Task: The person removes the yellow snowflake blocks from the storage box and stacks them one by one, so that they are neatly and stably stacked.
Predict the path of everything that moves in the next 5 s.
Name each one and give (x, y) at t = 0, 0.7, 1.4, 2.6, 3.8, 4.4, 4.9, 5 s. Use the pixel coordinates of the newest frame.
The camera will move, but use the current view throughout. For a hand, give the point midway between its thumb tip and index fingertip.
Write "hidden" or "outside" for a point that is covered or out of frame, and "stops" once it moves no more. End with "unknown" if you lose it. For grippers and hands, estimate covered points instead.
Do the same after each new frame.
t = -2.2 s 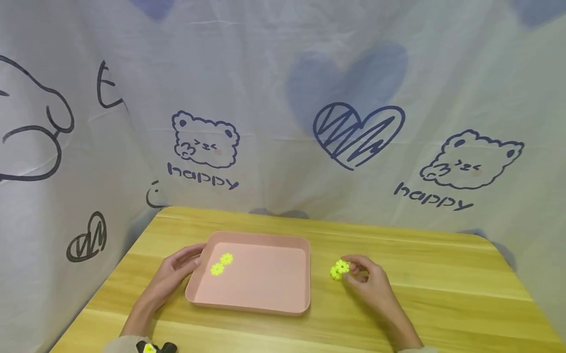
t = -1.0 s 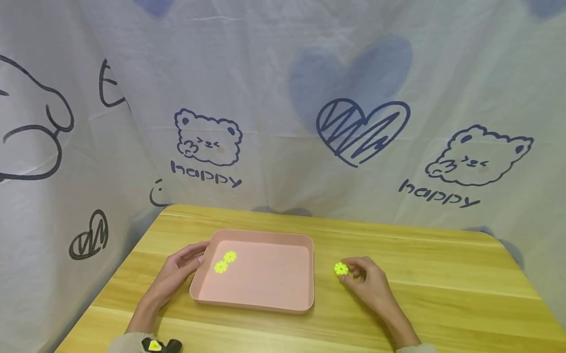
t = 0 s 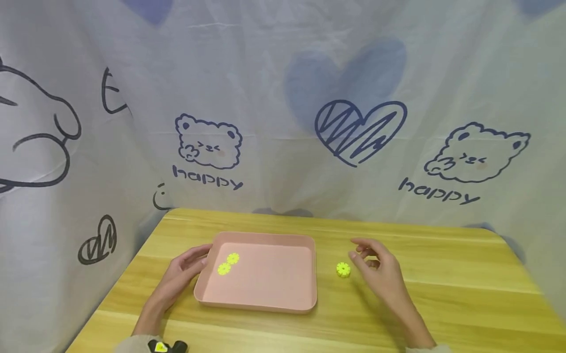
yellow snowflake block: (233, 259) (233, 259) (233, 259) (237, 258) (282, 256) (307, 264) (331, 257) (337, 255)
right hand: (344, 244) (292, 253) (244, 245) (239, 253) (279, 248) (304, 257) (326, 253) (331, 252)

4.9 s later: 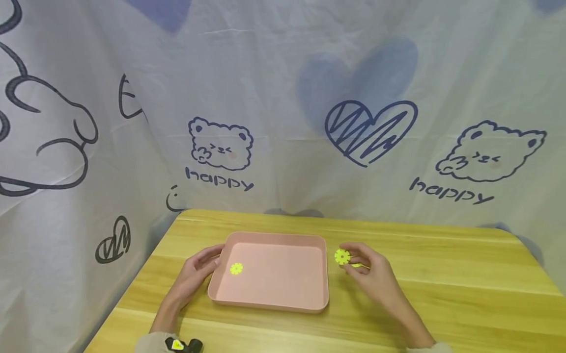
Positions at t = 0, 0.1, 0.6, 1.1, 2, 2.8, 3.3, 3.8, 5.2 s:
yellow snowflake block: (342, 257) (348, 255) (358, 255) (362, 257) (356, 267) stops
right hand: (337, 253) (342, 252) (353, 250) (356, 254) (351, 262) (349, 264) (349, 264) (350, 264) (344, 255)

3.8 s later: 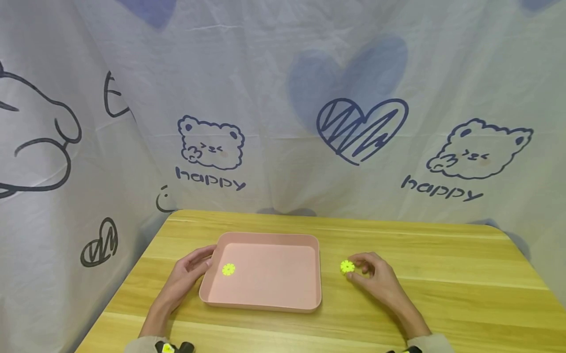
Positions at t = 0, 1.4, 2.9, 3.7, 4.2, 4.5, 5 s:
right hand: (342, 262) (337, 253) (273, 255) (237, 264) (233, 263) stops

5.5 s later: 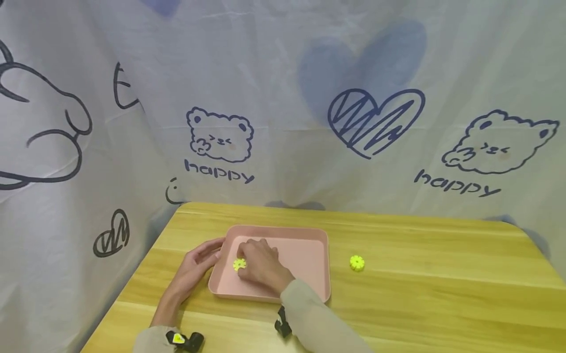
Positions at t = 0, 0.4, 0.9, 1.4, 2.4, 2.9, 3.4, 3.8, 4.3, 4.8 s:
yellow snowflake block: (240, 265) (244, 263) (256, 259) (269, 261) (299, 256) (312, 261) (326, 262) (345, 257) (358, 255) (360, 258)
right hand: (241, 261) (246, 259) (256, 253) (268, 254) (296, 254) (310, 259) (322, 258) (340, 252) (350, 250) (354, 254)

